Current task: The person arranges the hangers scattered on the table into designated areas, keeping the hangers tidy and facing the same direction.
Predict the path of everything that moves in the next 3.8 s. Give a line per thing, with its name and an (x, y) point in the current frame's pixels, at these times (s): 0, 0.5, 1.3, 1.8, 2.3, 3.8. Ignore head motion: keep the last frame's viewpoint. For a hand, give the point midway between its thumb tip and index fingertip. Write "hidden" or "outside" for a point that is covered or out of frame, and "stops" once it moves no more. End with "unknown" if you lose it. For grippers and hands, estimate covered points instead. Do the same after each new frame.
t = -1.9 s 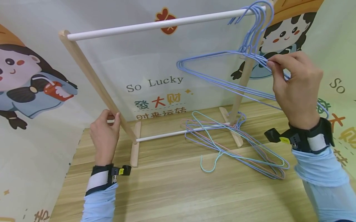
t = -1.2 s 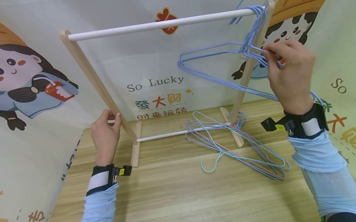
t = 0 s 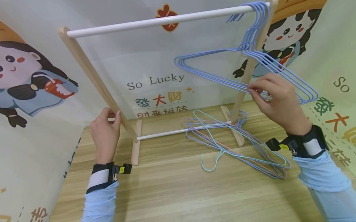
mint green wire hanger: (234, 143) (234, 143) (234, 143) (231, 143) (232, 142) (239, 130)
right hand: (240, 91) (225, 129) (223, 151) (224, 151) (224, 152) (230, 134)

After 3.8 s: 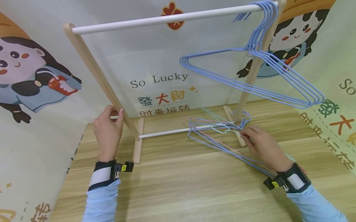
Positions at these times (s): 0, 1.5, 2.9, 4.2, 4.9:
mint green wire hanger: (243, 131) (245, 125) (248, 119) (252, 102) (252, 91)
right hand: (233, 135) (245, 120) (249, 113) (257, 95) (258, 85)

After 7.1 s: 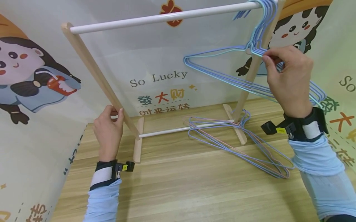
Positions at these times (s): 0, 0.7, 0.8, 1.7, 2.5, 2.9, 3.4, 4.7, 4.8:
right hand: (255, 57) (259, 69) (258, 72) (239, 105) (237, 121) (235, 128) (235, 128) (244, 122) (245, 121)

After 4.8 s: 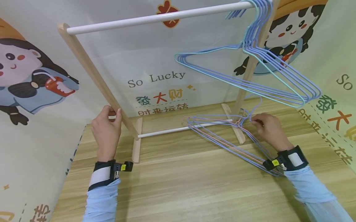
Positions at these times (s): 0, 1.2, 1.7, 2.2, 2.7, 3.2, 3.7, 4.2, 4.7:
blue wire hanger: (241, 134) (239, 138) (239, 128) (239, 118) (241, 104) (245, 84) (247, 70) (246, 62) (243, 73)
right hand: (243, 121) (237, 126) (232, 118) (235, 108) (239, 93) (244, 75) (247, 56) (245, 47) (236, 56)

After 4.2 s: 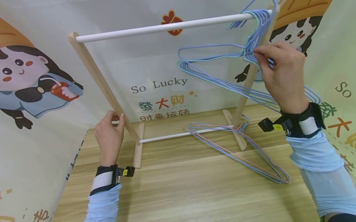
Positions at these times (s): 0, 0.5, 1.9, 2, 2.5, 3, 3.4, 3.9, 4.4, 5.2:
blue wire hanger: (246, 69) (244, 79) stops
pink wire hanger: (237, 145) (237, 145) (237, 145) (237, 145) (237, 145) (237, 145) (237, 144) (237, 144) (238, 143) (242, 139)
right hand: (246, 55) (237, 63) (227, 120) (227, 123) (233, 126) (237, 132) (235, 134) (235, 135) (235, 133) (240, 128)

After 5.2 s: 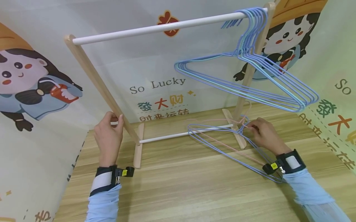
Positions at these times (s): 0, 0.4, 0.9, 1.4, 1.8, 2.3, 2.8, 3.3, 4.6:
pink wire hanger: (240, 138) (245, 131) (249, 132) (243, 135) (240, 135) (236, 126) (237, 117) (240, 100) (244, 66)
right hand: (239, 127) (246, 124) (249, 125) (242, 128) (237, 127) (235, 118) (236, 107) (242, 89) (250, 52)

